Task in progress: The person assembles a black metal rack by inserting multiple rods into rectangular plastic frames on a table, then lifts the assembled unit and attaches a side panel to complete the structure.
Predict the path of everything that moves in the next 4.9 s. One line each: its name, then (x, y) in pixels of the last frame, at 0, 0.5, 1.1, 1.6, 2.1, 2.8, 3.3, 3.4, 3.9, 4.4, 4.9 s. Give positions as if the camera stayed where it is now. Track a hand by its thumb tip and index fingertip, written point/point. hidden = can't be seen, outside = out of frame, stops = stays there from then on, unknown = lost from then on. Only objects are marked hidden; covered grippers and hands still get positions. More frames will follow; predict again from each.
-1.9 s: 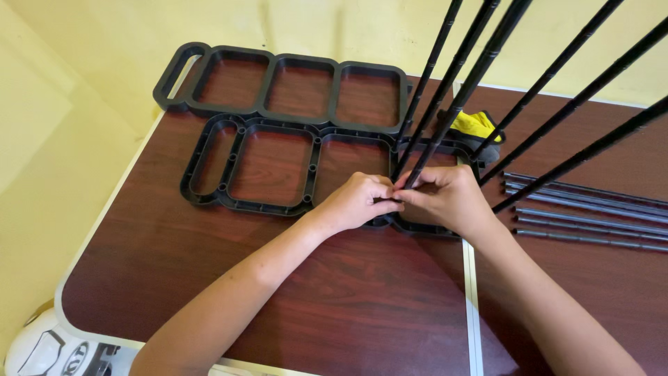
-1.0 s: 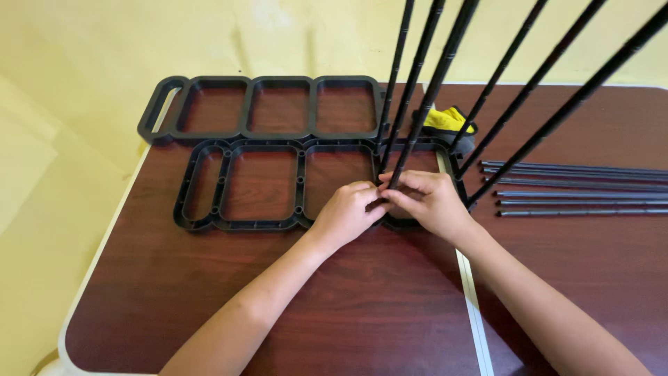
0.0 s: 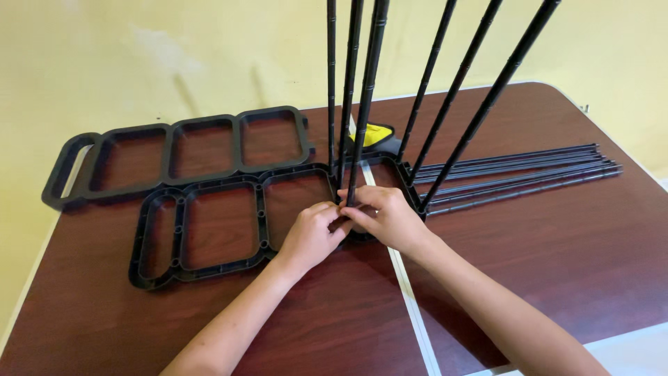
black metal rod: (366, 99) (353, 77) stops
black metal rod: (525, 190) (525, 190) (525, 190) (533, 196) (538, 205) (375, 129) (205, 96) (210, 92) (224, 64) (213, 75) (218, 75)
left hand: (352, 223)/(345, 215) (392, 237)/(370, 245) (476, 219)/(477, 216) (474, 217)/(475, 211) (482, 226)/(492, 214) (297, 270)/(301, 251) (253, 229)/(253, 215) (253, 214)/(252, 202) (252, 170)/(249, 156) (255, 174)/(252, 162) (255, 175)/(248, 162)
right hand: (345, 212)/(344, 202) (448, 220)/(444, 211) (510, 211)/(513, 194) (512, 219)/(512, 196) (538, 209)/(543, 189) (336, 195)/(343, 185) (228, 182)/(222, 158) (231, 170)/(225, 149) (233, 137)/(228, 121) (235, 131)/(225, 113) (237, 136)/(234, 131)

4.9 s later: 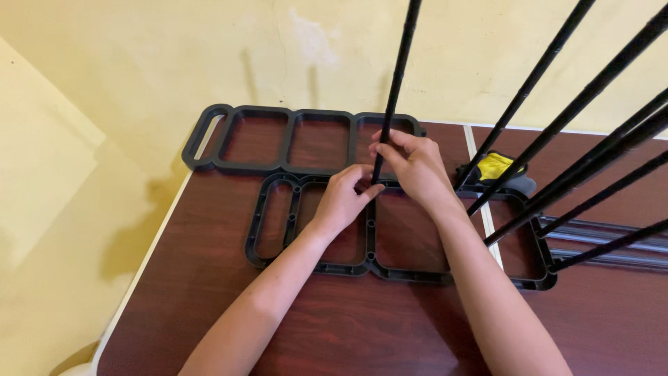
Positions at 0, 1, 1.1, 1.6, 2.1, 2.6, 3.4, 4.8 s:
black metal rod: (396, 89) (405, 96) (401, 97) (410, 104) (403, 108) (420, 99) (393, 104) (392, 115)
left hand: (381, 187)/(375, 172) (381, 187)/(381, 174) (381, 187)/(380, 173) (379, 189)/(382, 180) (379, 182)/(379, 178) (371, 177)/(378, 165) (367, 174)/(373, 163) (382, 184)/(379, 166)
right hand: (381, 147)/(378, 141) (385, 151)/(386, 140) (382, 149)/(383, 136) (382, 152)/(387, 147) (383, 152)/(385, 142) (384, 159)/(388, 146) (377, 161)/(375, 148) (374, 166)/(377, 159)

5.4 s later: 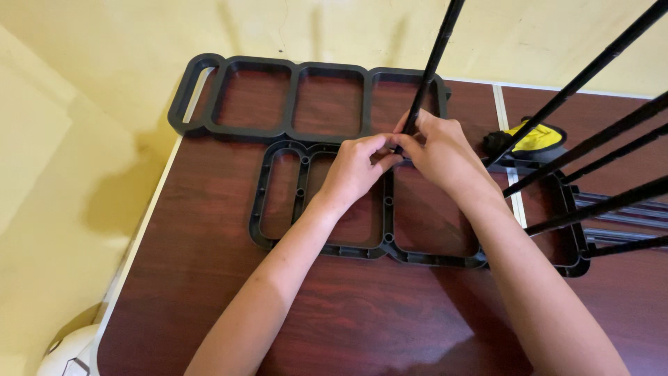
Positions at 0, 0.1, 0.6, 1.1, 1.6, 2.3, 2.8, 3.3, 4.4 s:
black metal rod: (428, 75) (427, 74) (455, 58) (452, 70) (448, 72) (446, 65) (456, 63) (449, 59) (459, 58)
left hand: (401, 157)/(400, 138) (400, 157)/(400, 138) (403, 158)/(399, 136) (380, 143)/(393, 130) (384, 150)/(394, 141) (402, 165)/(404, 153) (400, 169)/(398, 157) (399, 162)/(402, 145) (411, 176)/(412, 168)
right hand: (399, 138)/(403, 133) (398, 139)/(401, 133) (404, 133)/(406, 125) (425, 124)/(426, 94) (422, 125)/(420, 104) (416, 122)/(413, 99) (397, 155)/(403, 143) (402, 150)/(398, 133) (420, 121)/(421, 102)

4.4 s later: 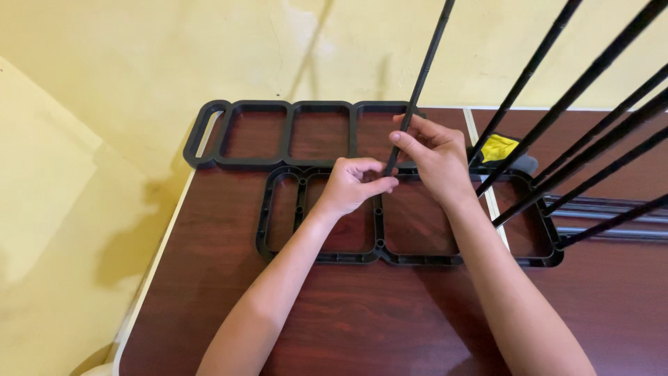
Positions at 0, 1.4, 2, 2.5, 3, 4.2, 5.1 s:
black metal rod: (420, 86) (408, 99) (434, 122) (390, 148) (374, 180) (305, 182) (383, 105)
left hand: (394, 183)/(395, 177) (358, 195)/(360, 207) (319, 218)/(305, 221) (300, 223)/(285, 223) (298, 235)/(276, 237) (145, 221)/(146, 215) (382, 181)/(391, 181)
right hand: (394, 135)/(394, 121) (371, 160)/(371, 151) (402, 142)/(399, 130) (376, 150)/(381, 173) (300, 235)/(292, 216) (351, 179)/(342, 163) (378, 141)/(376, 138)

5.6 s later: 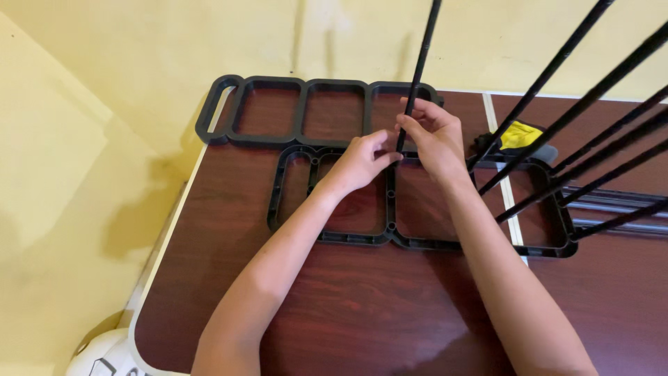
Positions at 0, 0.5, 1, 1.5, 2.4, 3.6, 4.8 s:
black metal rod: (416, 78) (397, 80) (405, 81) (409, 79) (413, 58) (418, 40) (575, 101)
left hand: (399, 156)/(401, 143) (394, 159)/(392, 147) (396, 157)/(394, 146) (396, 159)/(391, 150) (392, 160)/(389, 153) (392, 166)/(386, 156) outside
right hand: (400, 119)/(401, 103) (393, 129)/(388, 115) (391, 132)/(394, 124) (394, 138)/(393, 132) (391, 139)/(392, 132) (390, 144)/(391, 135) outside

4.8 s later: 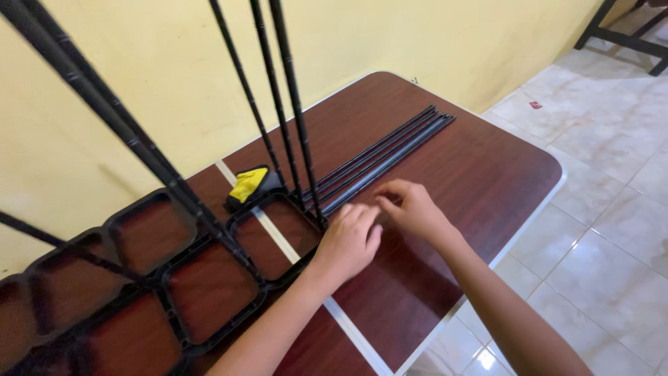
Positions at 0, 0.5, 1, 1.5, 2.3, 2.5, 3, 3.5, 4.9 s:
black metal rod: (395, 163) (390, 170) (411, 179) (440, 118) (93, 207) (35, 228) (42, 227) (39, 220) (76, 239)
left hand: (380, 226)/(378, 209) (360, 202)/(362, 197) (370, 202)/(371, 203) (351, 231)/(355, 203) (141, 357)/(139, 340) (129, 327)/(122, 312) (143, 303)/(141, 291) (142, 299)/(135, 287) (150, 300)/(143, 290)
right hand: (380, 200)/(378, 192) (394, 190)/(386, 167) (395, 193)/(396, 179) (395, 180)/(389, 162) (94, 296)/(109, 275) (50, 283)/(49, 253) (62, 267)/(45, 249) (89, 277)/(77, 272) (90, 286)/(89, 278)

